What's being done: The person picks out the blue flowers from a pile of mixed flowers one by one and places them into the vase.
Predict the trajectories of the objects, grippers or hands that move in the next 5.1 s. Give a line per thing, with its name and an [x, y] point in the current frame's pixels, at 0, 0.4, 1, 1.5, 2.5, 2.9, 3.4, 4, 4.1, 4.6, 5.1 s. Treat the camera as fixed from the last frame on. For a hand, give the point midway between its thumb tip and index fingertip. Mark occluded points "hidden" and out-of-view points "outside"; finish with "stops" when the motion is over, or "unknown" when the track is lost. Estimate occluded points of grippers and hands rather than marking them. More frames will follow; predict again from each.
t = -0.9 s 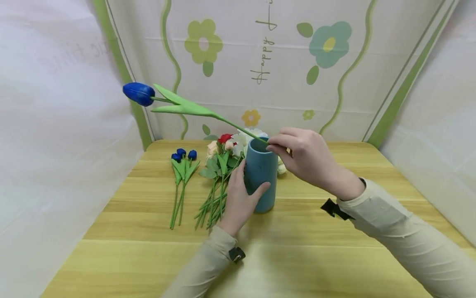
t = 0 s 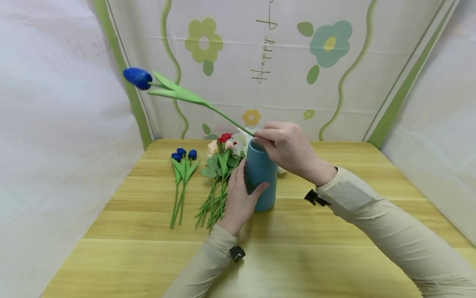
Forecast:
blue tulip: [198, 100] [190, 102] [206, 103] [246, 73] [258, 140] stops
right hand: [253, 141] [249, 139] [258, 140] [270, 139] [266, 148] stops

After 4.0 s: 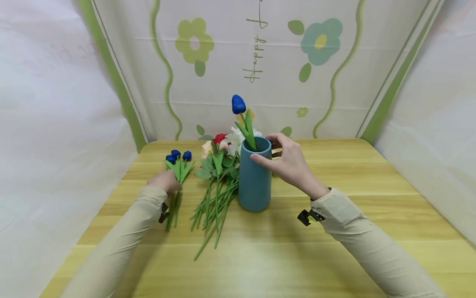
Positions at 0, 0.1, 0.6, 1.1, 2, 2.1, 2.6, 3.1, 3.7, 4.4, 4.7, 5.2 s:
blue tulip: [178, 176] [178, 176] [180, 176] [179, 173] [179, 144] [179, 143] [198, 145] [211, 147] [212, 151] [212, 153] [208, 156] [192, 151]
left hand: [174, 191] [174, 193] [174, 193] [173, 186] [189, 162] [192, 162] [213, 165] [230, 170] [239, 176] [244, 175] [250, 171] [251, 170]
right hand: [258, 148] [258, 148] [259, 148] [259, 148] [259, 147] [259, 147] [263, 146] [240, 177] [243, 185] [254, 172] [256, 163] [249, 147]

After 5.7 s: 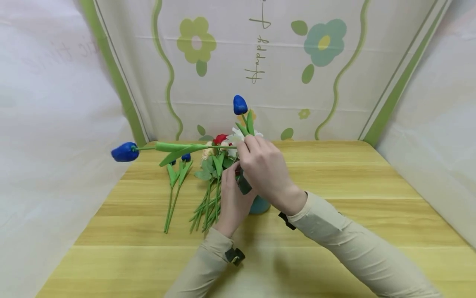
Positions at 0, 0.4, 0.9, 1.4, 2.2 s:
blue tulip: [192, 148] [180, 146] [208, 125] [266, 104] [285, 112]
right hand: [245, 148] [232, 146] [253, 144] [271, 143] [270, 143]

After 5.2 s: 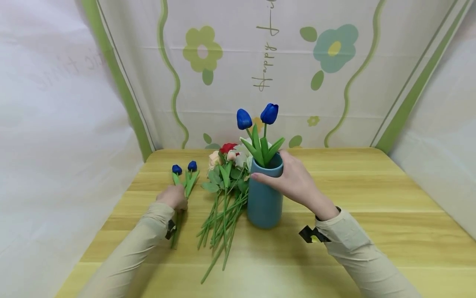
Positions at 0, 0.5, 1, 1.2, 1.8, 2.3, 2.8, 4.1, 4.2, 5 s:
blue tulip: [187, 191] [187, 192] [190, 174] [190, 169] [195, 156] [214, 154] [224, 153] [191, 161] [188, 163] [217, 137]
left hand: [180, 207] [183, 201] [186, 193] [190, 187] [206, 176] [231, 178] [241, 178] [269, 173] stops
right hand: [263, 168] [262, 168] [263, 169] [263, 167] [283, 153] [248, 196] [251, 195] [254, 163] [253, 161] [264, 158]

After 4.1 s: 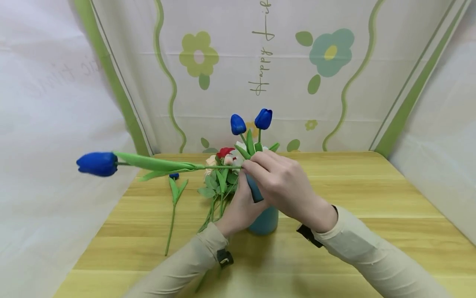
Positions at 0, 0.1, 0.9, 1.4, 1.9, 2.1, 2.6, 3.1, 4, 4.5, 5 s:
blue tulip: [182, 167] [179, 170] [209, 143] [253, 124] [258, 147] [255, 165] stops
left hand: [263, 178] [263, 177] [261, 178] [263, 178] [262, 178] [263, 178] [260, 181] [239, 196] [172, 212] [169, 217] [169, 219]
right hand: [247, 168] [245, 166] [258, 163] [270, 163] [269, 166] [265, 170] stops

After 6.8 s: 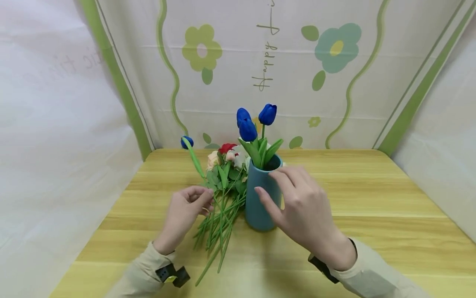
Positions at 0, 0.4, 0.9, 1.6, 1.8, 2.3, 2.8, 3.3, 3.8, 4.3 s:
blue tulip: [202, 175] [217, 178] [223, 176] [232, 184] [233, 184] [234, 181] [226, 163] [223, 140] [220, 140] [202, 154]
left hand: [213, 195] [229, 199] [238, 203] [248, 209] [249, 210] [253, 208] [252, 186] [261, 177] stops
right hand: [263, 185] [247, 208] [246, 217] [250, 219] [251, 219] [257, 213] [262, 188] [266, 159] [257, 157] [244, 164]

